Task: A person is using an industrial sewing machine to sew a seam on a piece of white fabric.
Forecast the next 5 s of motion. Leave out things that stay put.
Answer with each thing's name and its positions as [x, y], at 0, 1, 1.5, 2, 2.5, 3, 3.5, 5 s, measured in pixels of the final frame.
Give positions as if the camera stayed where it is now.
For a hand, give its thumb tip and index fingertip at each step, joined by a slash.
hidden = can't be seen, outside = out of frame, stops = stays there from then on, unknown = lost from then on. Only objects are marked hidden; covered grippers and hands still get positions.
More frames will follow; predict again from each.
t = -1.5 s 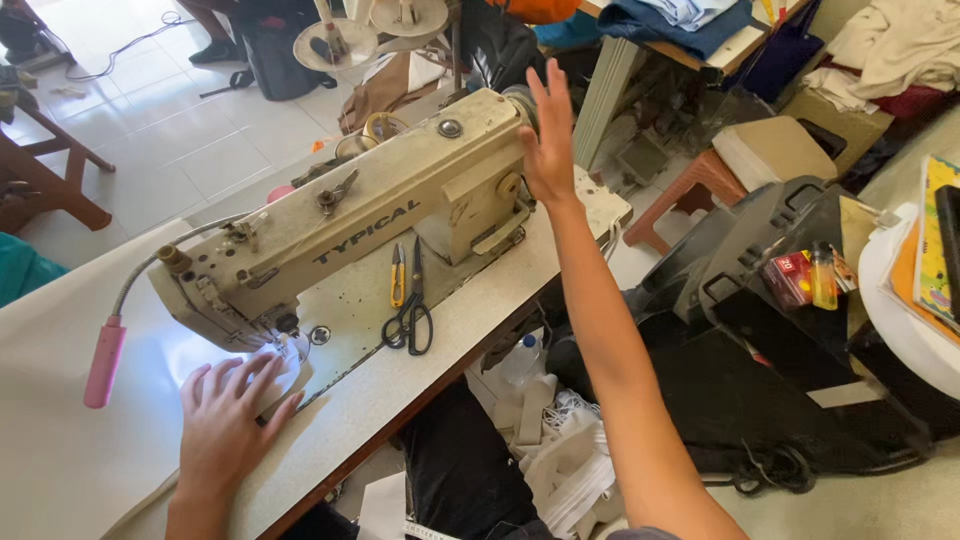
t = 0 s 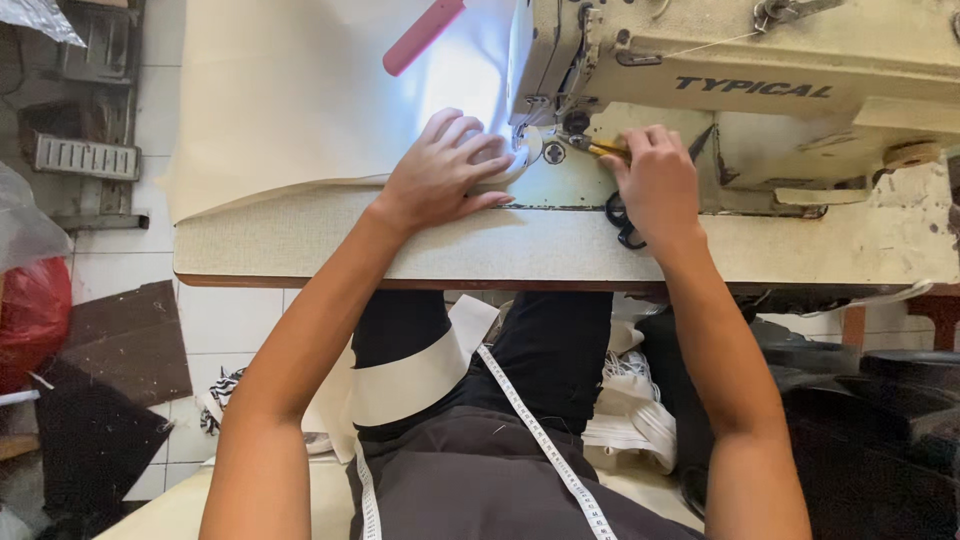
white fabric piece: [307, 98] [321, 85] [324, 95] [326, 94] [328, 84] [329, 45] [332, 44] [305, 105]
yellow thread snips: [603, 148] [569, 141] [558, 141] [554, 140] [557, 138] [633, 163] stops
left hand: [513, 195]/[508, 164] [521, 190]/[509, 141] [520, 187]/[509, 130] [521, 188]/[511, 130] [520, 191]/[510, 132] [517, 197]/[512, 151] [519, 195]/[517, 136] [468, 183]/[464, 115]
right hand: [603, 160]/[625, 141] [555, 149]/[587, 142] [543, 149]/[592, 151] [538, 147]/[591, 152] [538, 146]/[580, 143] [696, 121]/[715, 137] outside [581, 229]/[584, 195]

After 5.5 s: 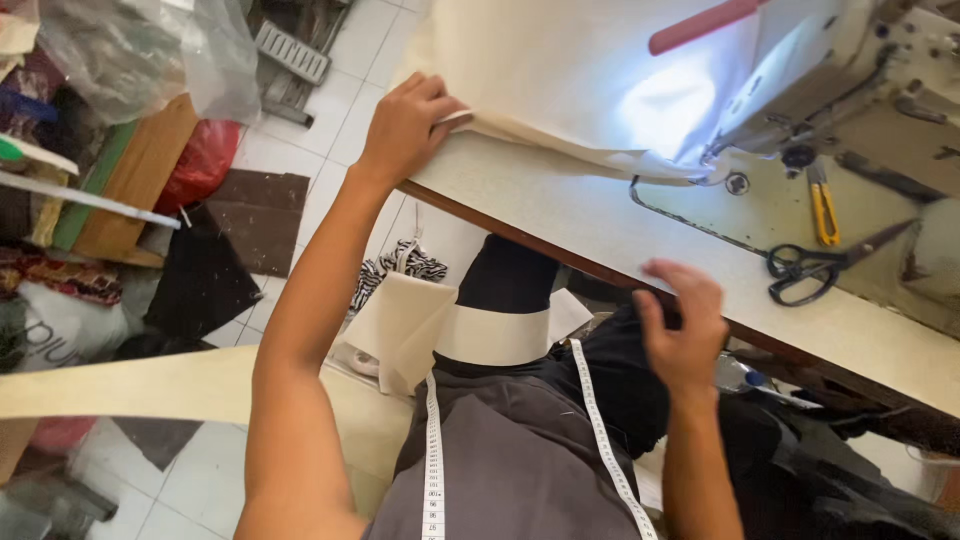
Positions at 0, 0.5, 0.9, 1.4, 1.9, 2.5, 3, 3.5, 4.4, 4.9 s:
white fabric piece: [562, 67] [507, 179] [550, 208] [540, 213] [575, 217] [653, 238] [598, 238] [576, 233] [571, 225] [558, 220]
left hand: [470, 117]/[465, 114] [571, 389]/[554, 368] [527, 252]/[522, 233] [543, 379]/[531, 343] [624, 416]/[619, 368] [744, 400]/[733, 386] [697, 460]/[684, 424] [640, 499]/[625, 483] [544, 316]/[525, 317] [577, 376]/[593, 353]
right hand: [641, 291]/[649, 270] [594, 332]/[601, 315] [559, 359]/[568, 334] [594, 335]/[598, 332] [724, 285]/[725, 291] [846, 480]/[803, 387] [733, 363]/[722, 358] [685, 339]/[693, 328] [597, 313]/[649, 305] [632, 319]/[656, 312]

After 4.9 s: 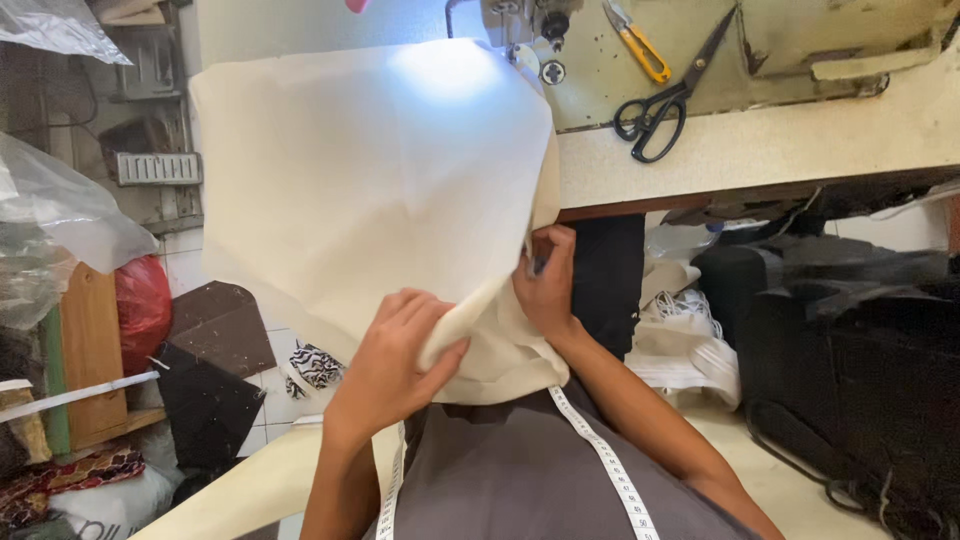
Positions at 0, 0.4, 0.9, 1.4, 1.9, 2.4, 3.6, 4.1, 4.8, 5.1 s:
white fabric piece: [382, 210] [385, 215] [380, 217] [385, 218] [385, 202] [409, 219] [398, 220] [384, 232] [355, 207] [356, 207]
left hand: [459, 348]/[462, 319] [536, 378]/[522, 373] [528, 383]/[512, 382] [534, 382]/[523, 369] [560, 380]/[520, 361] [491, 63]/[454, 37] [502, 109]/[460, 95] [487, 102]/[450, 76] [471, 192]/[456, 201] [471, 194]/[454, 202]
right hand: [528, 251]/[538, 236] [539, 271]/[563, 244] [521, 265]/[538, 238] [564, 261]/[574, 230] [541, 252]/[545, 262] [544, 241]/[557, 273] [496, 288]/[485, 275] [481, 309]/[490, 311] [530, 127]/[526, 110] [513, 83]/[512, 81]

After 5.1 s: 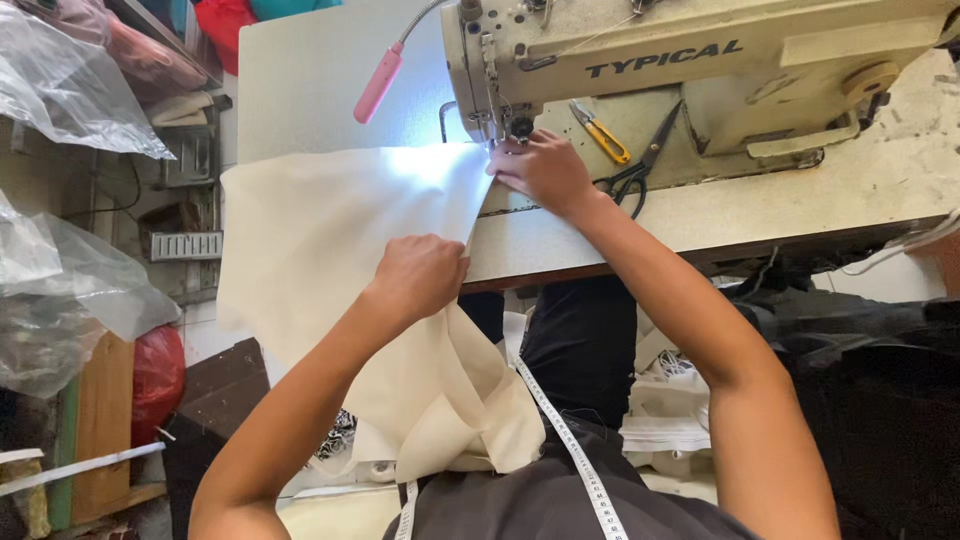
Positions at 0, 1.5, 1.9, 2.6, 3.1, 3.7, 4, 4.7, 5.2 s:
white fabric piece: [360, 278] [389, 287] [390, 296] [397, 286] [402, 285] [395, 270] [388, 269] [396, 229] [379, 242]
left hand: [459, 265]/[446, 272] [478, 168]/[447, 170] [484, 186]/[464, 162] [469, 163]/[458, 162] [471, 145]/[463, 140] [464, 110]/[459, 104] [470, 90]/[463, 82] [363, 228]/[317, 203] [365, 207]/[324, 176]
right hand: [494, 173]/[493, 171] [499, 257]/[489, 257] [503, 258]/[493, 258] [501, 254]/[496, 254] [499, 237]/[494, 236] [499, 190]/[492, 194] [502, 181]/[493, 178] [914, 6]/outside [942, 75]/outside

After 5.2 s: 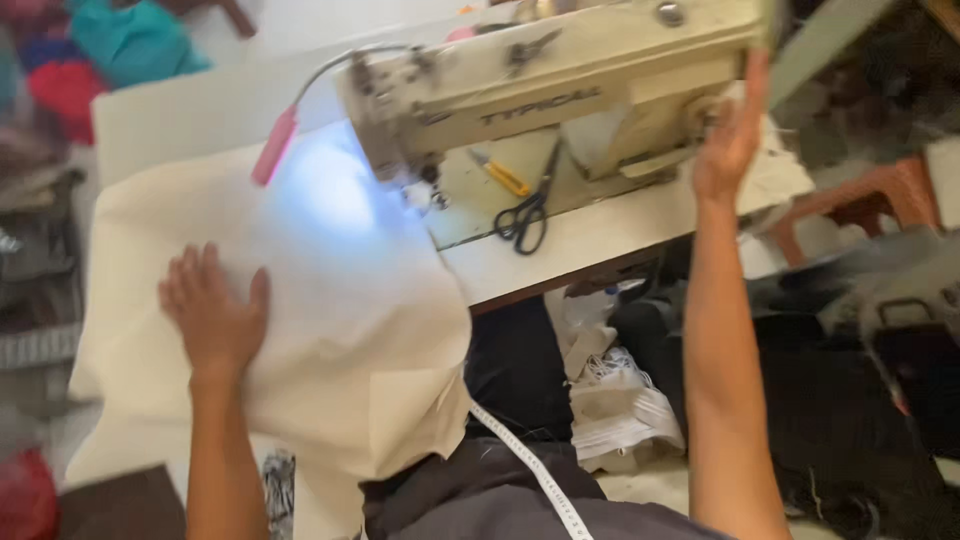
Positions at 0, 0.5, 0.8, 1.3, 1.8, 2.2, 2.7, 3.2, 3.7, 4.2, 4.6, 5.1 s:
white fabric piece: [285, 307] [259, 320] [276, 352] [198, 395] [142, 424] [155, 419] [152, 425] [147, 421] [129, 437] [125, 458] [159, 419] [189, 371]
left hand: [262, 274]/[208, 248] [431, 446]/[415, 423] [437, 459]/[419, 447] [311, 535]/[306, 497] outside [285, 528]/outside [229, 539]/outside [212, 529]/[221, 532] [225, 521]/[226, 511] outside [295, 509]/[259, 527] [320, 531]/outside
right hand: [730, 101]/[757, 56] [428, 329]/[431, 320] [397, 392]/[400, 375] [316, 496]/[300, 466] [282, 516]/[320, 451] [269, 510]/[316, 464] [253, 500]/[287, 475] [218, 502]/[247, 488] [224, 500]/[243, 497] [248, 532]/[259, 525] [260, 510]/[283, 507] [303, 500]/[279, 471]

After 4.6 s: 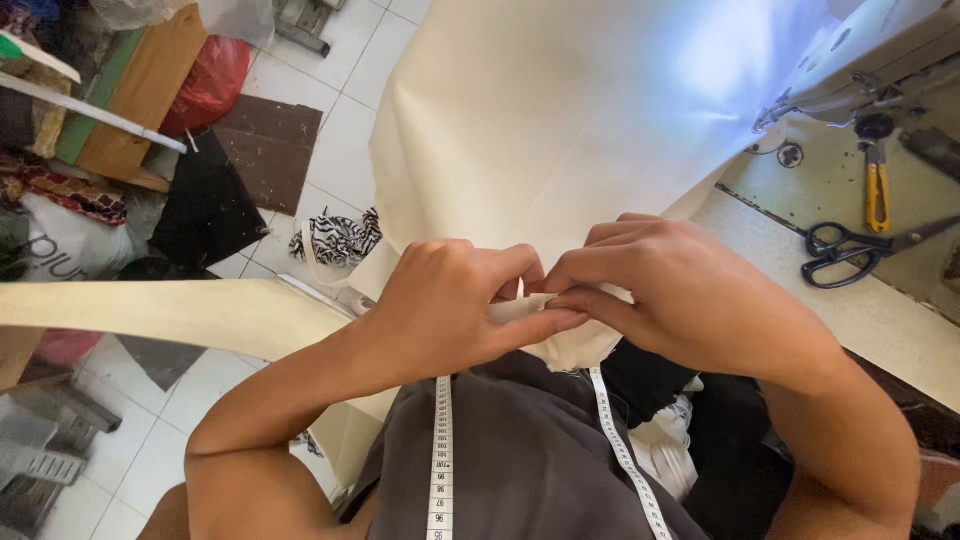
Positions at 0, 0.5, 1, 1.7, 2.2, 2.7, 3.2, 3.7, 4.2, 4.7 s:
white fabric piece: [547, 143] [612, 126] [591, 146] [585, 114] [590, 105] [587, 75] [601, 51] [609, 26] [680, 9] [643, 30]
left hand: [573, 322]/[515, 298] [576, 358]/[513, 345] [582, 430]/[558, 383] [632, 252]/[689, 224] [633, 261]/[693, 234] [662, 222]/[723, 195] [694, 181]/[755, 149] [714, 156]/[768, 121] [726, 162]/[787, 129] [719, 159]/[784, 125]
right hand: [558, 298]/[558, 308] [592, 325]/[584, 280] [712, 254]/[706, 250] [713, 264]/[696, 263] [709, 255]/[699, 258] [733, 215]/[728, 217] [748, 179]/[746, 174] [763, 159]/[759, 153] outside outside

